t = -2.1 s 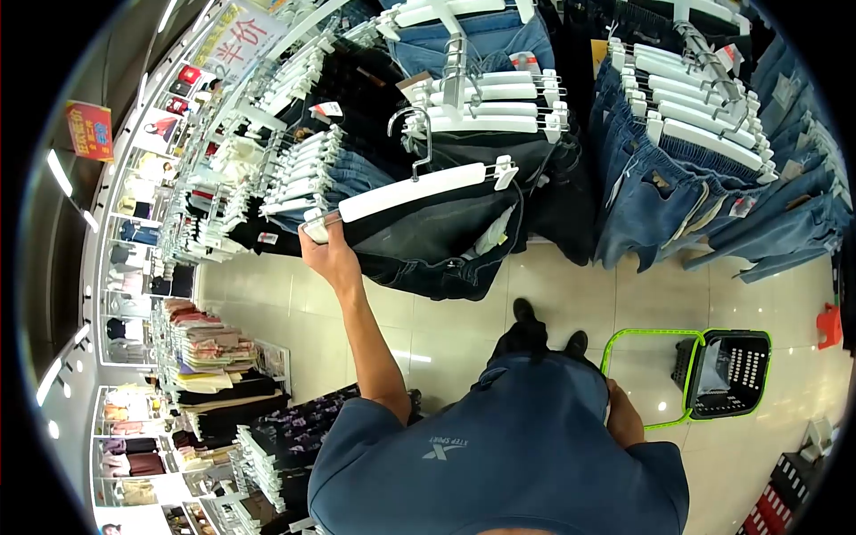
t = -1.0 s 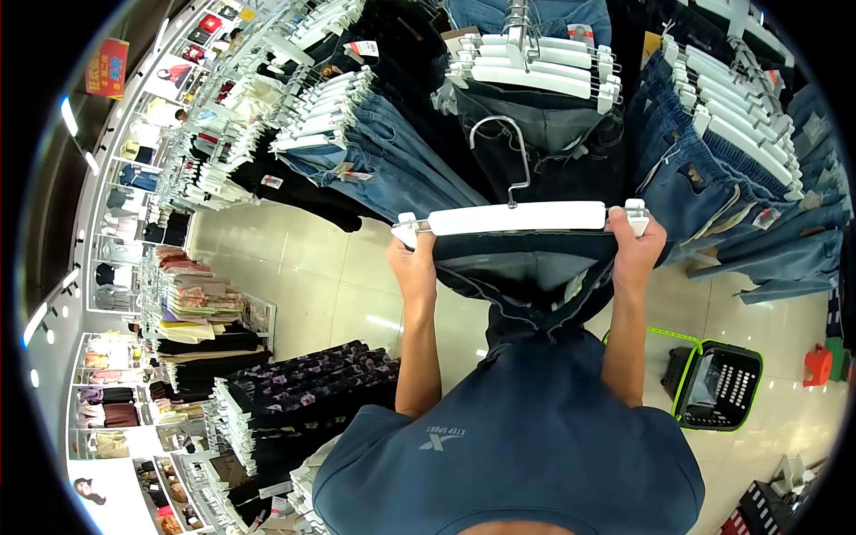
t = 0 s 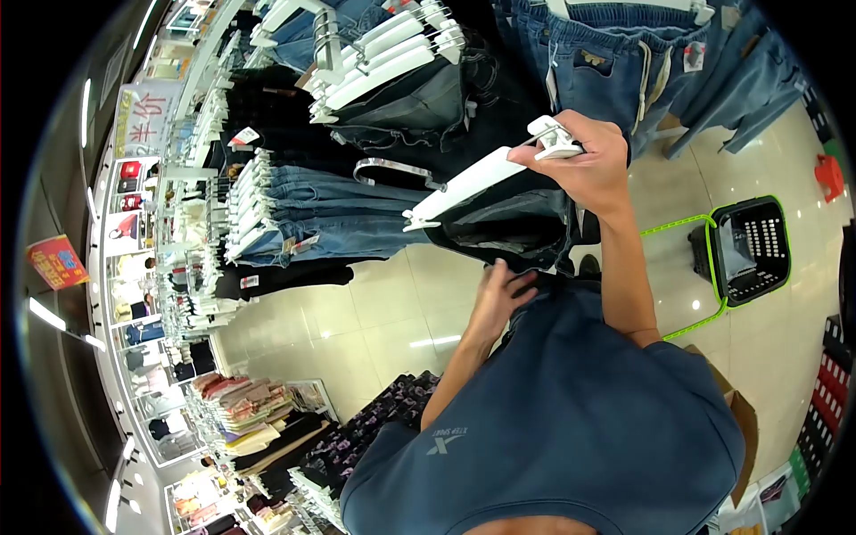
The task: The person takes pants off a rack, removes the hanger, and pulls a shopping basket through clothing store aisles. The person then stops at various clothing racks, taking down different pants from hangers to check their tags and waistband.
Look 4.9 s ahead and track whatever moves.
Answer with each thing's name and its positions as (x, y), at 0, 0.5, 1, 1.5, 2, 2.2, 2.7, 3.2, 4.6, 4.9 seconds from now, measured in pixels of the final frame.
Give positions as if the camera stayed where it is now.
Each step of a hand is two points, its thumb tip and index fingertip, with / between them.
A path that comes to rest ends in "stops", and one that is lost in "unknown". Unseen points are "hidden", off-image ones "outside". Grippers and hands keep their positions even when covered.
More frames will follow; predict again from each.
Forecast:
dark jeans on a white clip hanger: (508, 218) (500, 194) (505, 167) (507, 181) (519, 174) (521, 172) (523, 179) (514, 189) (529, 201) (525, 202)
left hand: (497, 260)/(515, 259) (492, 239)/(509, 252) (446, 240)/(460, 265) (512, 239)/(508, 218) (556, 237)/(549, 217) (576, 233)/(565, 210) (577, 229)/(583, 225) (476, 222)/(452, 208) (629, 289)/(635, 250) (606, 250)/(593, 252)
right hand: (516, 156)/(537, 137) (541, 109)/(559, 107) (563, 82)/(566, 85) (534, 115)/(542, 115) (550, 107)/(556, 104) (561, 103)/(565, 100) (572, 102)/(572, 100) (544, 131)/(550, 116) (604, 92)/(562, 93) (602, 88)/(555, 90)

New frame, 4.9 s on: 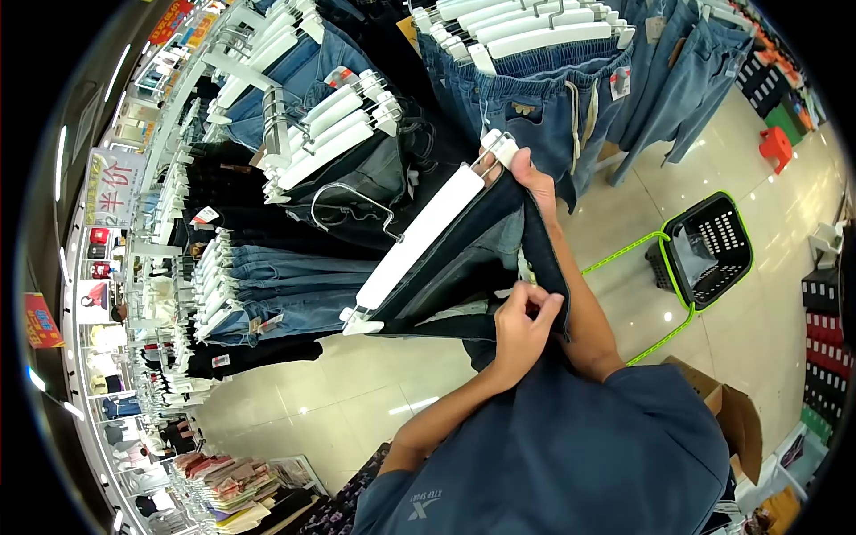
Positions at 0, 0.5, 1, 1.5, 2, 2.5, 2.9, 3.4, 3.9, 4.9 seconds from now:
dark jeans on a white clip hanger: (468, 265) (469, 252) (475, 249) (473, 247) (479, 266) (466, 271) (447, 268) (411, 292) (403, 310) (419, 303)
left hand: (554, 294)/(542, 299) (533, 273)/(534, 276) (535, 275)/(521, 287) (528, 278)/(513, 296) (436, 324)/(421, 316) (403, 321)/(406, 300) (341, 334)/(366, 305) (380, 313)/(371, 304) (345, 336)/(368, 343) (311, 306)/(326, 299)
right hand: (527, 142)/(483, 152) (534, 141)/(494, 152) (539, 142)/(500, 149) (547, 144)/(505, 152) (567, 168)/(521, 149) (582, 163)/(538, 138) (556, 153)/(529, 135) (449, 254)/(439, 212) (417, 429)/(392, 404) (402, 265)/(419, 226)

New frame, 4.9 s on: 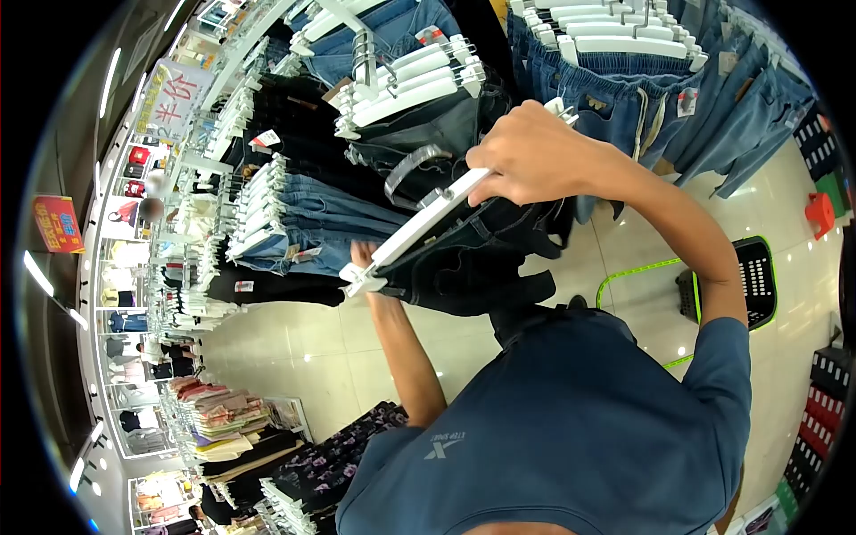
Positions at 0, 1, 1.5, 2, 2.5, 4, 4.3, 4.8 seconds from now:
dark jeans on a white clip hanger: (468, 254) (398, 219) (537, 211) (585, 263) (581, 261) (521, 247) (521, 248) (536, 231)
left hand: (355, 242)/(371, 238) (556, 252)/(565, 244) (421, 249)/(428, 235) (404, 300)/(411, 290) (395, 311)/(401, 306) (496, 281)/(492, 258) (529, 300)/(516, 254) (541, 307)/(517, 256)
right hand: (477, 199)/(499, 171) (460, 149)/(486, 174) (643, 171)/(640, 186) (728, 214)/(721, 230) (698, 216)/(692, 233) (566, 234)/(568, 247) (545, 234)/(545, 252) (550, 227)/(541, 244)

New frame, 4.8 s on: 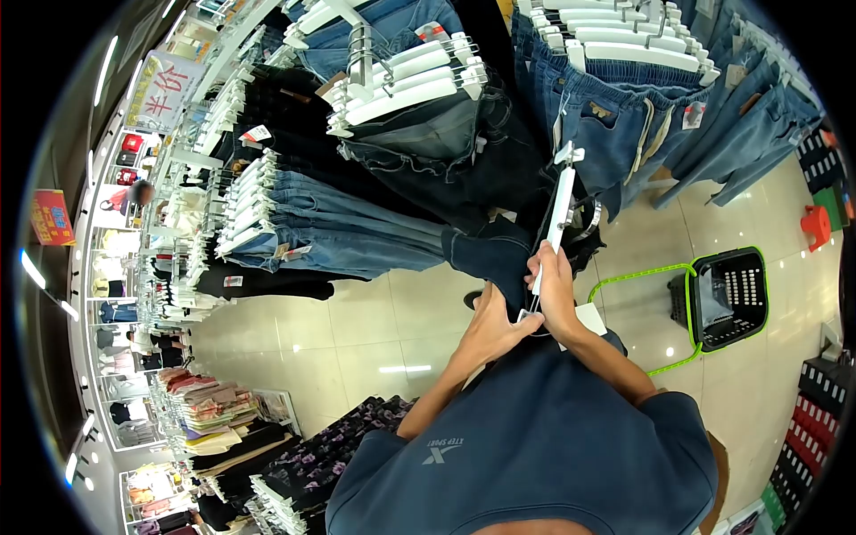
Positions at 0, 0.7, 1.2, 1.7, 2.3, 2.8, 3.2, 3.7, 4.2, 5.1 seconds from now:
dark jeans on a white clip hanger: (532, 243) (543, 251) (474, 253) (445, 196) (447, 187) (453, 189) (438, 187) (430, 184) (427, 172) (440, 196)
left hand: (534, 322)/(512, 268) (475, 287)/(476, 295) (378, 263)/(383, 265) (326, 175)/(348, 174) (355, 181)/(341, 173) (394, 212)/(392, 205) (370, 208)/(370, 203) (360, 198)/(347, 203) (357, 188)/(345, 199) (337, 183)/(332, 182)
right hand: (547, 241)/(536, 256) (519, 259)/(507, 257) (499, 188)/(488, 187) (440, 108)/(436, 108) (445, 109)/(444, 110) (446, 106)/(443, 109) (459, 129)/(450, 133) (623, 250)/(612, 246) (630, 286)/(624, 285) (509, 211)/(510, 197)

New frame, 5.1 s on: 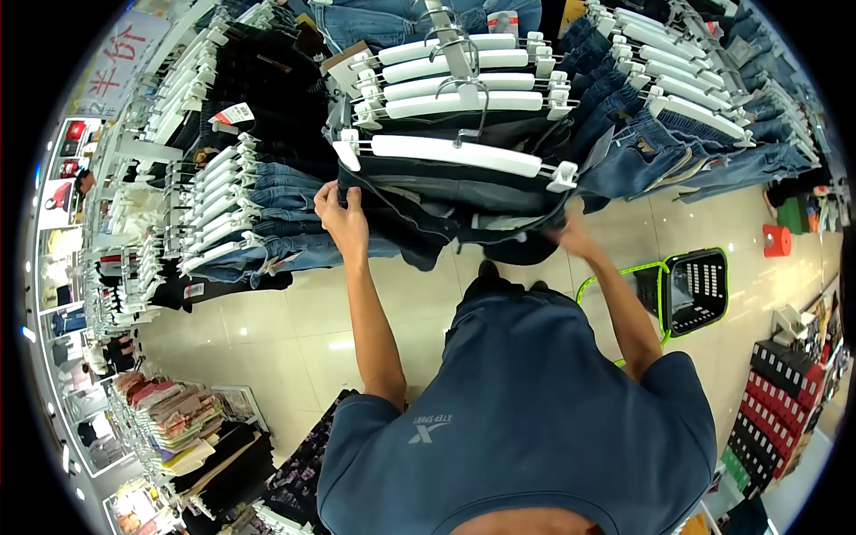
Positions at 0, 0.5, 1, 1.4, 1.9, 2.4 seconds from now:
dark jeans on a white clip hanger: (455, 198) (490, 184) (481, 183) (477, 183) (458, 178) (494, 181)
left hand: (356, 188)/(344, 185) (382, 181)/(373, 175) (374, 180)/(364, 172) (381, 188)/(372, 177) (406, 190)/(367, 176) (574, 305)/(579, 283)
right hand: (546, 230)/(545, 215) (567, 190)/(572, 185) (556, 183)/(551, 175) (568, 224)/(578, 220) (588, 327)/(585, 330) (596, 357)/(592, 356)

